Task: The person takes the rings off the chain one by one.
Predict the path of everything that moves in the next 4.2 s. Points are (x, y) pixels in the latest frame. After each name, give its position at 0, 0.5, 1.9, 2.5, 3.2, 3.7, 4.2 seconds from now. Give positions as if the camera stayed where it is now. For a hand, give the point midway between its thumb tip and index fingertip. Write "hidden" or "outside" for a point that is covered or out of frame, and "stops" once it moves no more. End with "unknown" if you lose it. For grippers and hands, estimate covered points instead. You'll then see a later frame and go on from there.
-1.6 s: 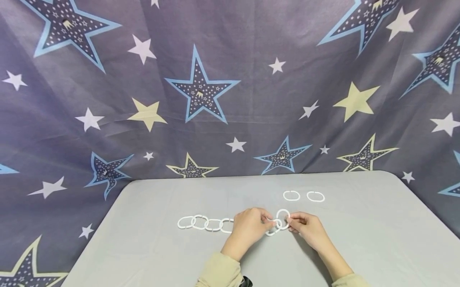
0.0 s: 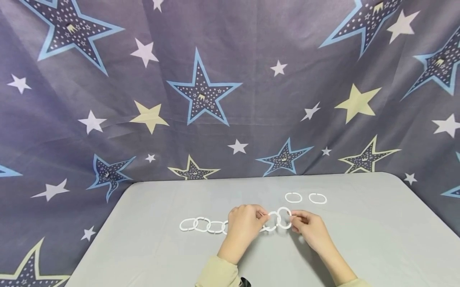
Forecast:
white plastic ring: (285, 218) (282, 219) (281, 223) (281, 223) (284, 220) (289, 218) (294, 218)
right hand: (285, 215) (282, 215) (280, 219) (281, 219) (285, 217) (289, 214) (294, 213)

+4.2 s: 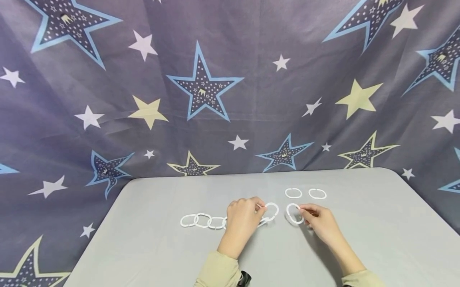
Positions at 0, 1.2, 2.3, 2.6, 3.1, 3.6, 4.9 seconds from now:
white plastic ring: (295, 214) (313, 204) (322, 209) stops
right hand: (295, 208) (310, 198) (316, 202) (315, 202) (314, 202) (313, 199) (284, 210)

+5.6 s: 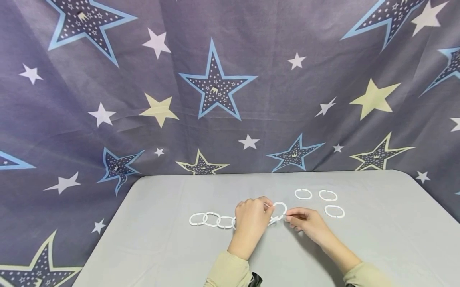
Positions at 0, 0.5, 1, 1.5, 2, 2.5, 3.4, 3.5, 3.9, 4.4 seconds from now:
white plastic ring: (278, 210) (275, 208) (274, 208) (274, 207) (273, 206) (274, 207) (268, 206) (268, 205) (266, 207) (263, 210)
left hand: (268, 205) (264, 203) (264, 202) (262, 201) (262, 201) (263, 201) (259, 201) (258, 200) (257, 202) (253, 207)
right hand: (281, 216) (276, 216) (270, 215) stops

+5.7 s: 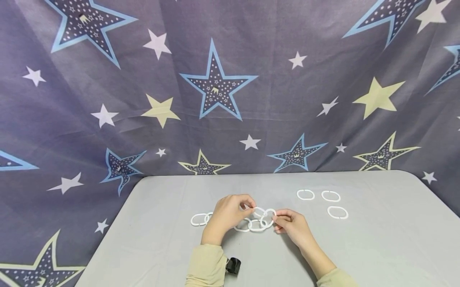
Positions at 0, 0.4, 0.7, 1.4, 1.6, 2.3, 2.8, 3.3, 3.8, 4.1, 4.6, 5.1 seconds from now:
white plastic ring: (258, 212) (257, 211) (256, 210) (257, 200) (257, 202) (265, 200) (267, 201) (267, 194) (270, 189) (274, 191) (279, 193) (278, 192)
white plastic ring chain: (228, 222) (228, 222) (228, 222) (228, 222) (228, 223) (228, 222) (229, 223) (235, 223) (240, 224) (245, 225) (218, 220) (218, 220)
left hand: (250, 209) (249, 208) (248, 206) (247, 197) (247, 196) (254, 195) (257, 195) (259, 188) (262, 184) (266, 187) (273, 187) (273, 189)

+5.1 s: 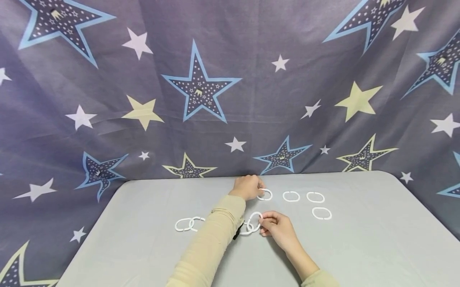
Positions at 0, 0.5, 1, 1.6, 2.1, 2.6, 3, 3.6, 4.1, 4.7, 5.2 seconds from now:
white plastic ring chain: (203, 224) (229, 228) (218, 227) (216, 228) (213, 227) (209, 226) stops
left hand: (260, 191) (256, 190) (246, 192) (244, 205) (241, 224) (241, 233) (240, 234) (239, 235) (235, 229) (231, 223) (229, 219)

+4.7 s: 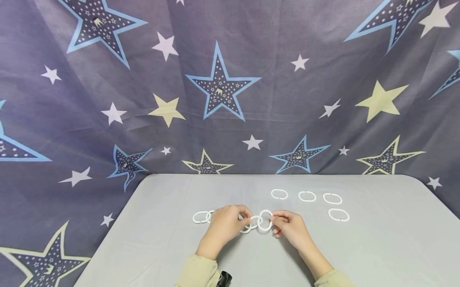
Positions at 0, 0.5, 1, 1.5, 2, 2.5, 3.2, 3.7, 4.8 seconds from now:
white plastic ring: (265, 221) (263, 222) (263, 222) (264, 222) (264, 221) (265, 221) (272, 217) (287, 213) (303, 206)
left hand: (247, 218) (245, 214) (244, 214) (243, 214) (242, 213) stops
right hand: (265, 216) (263, 217) (263, 218) (263, 218) (265, 217) (265, 217) (271, 213) (284, 205) (295, 198)

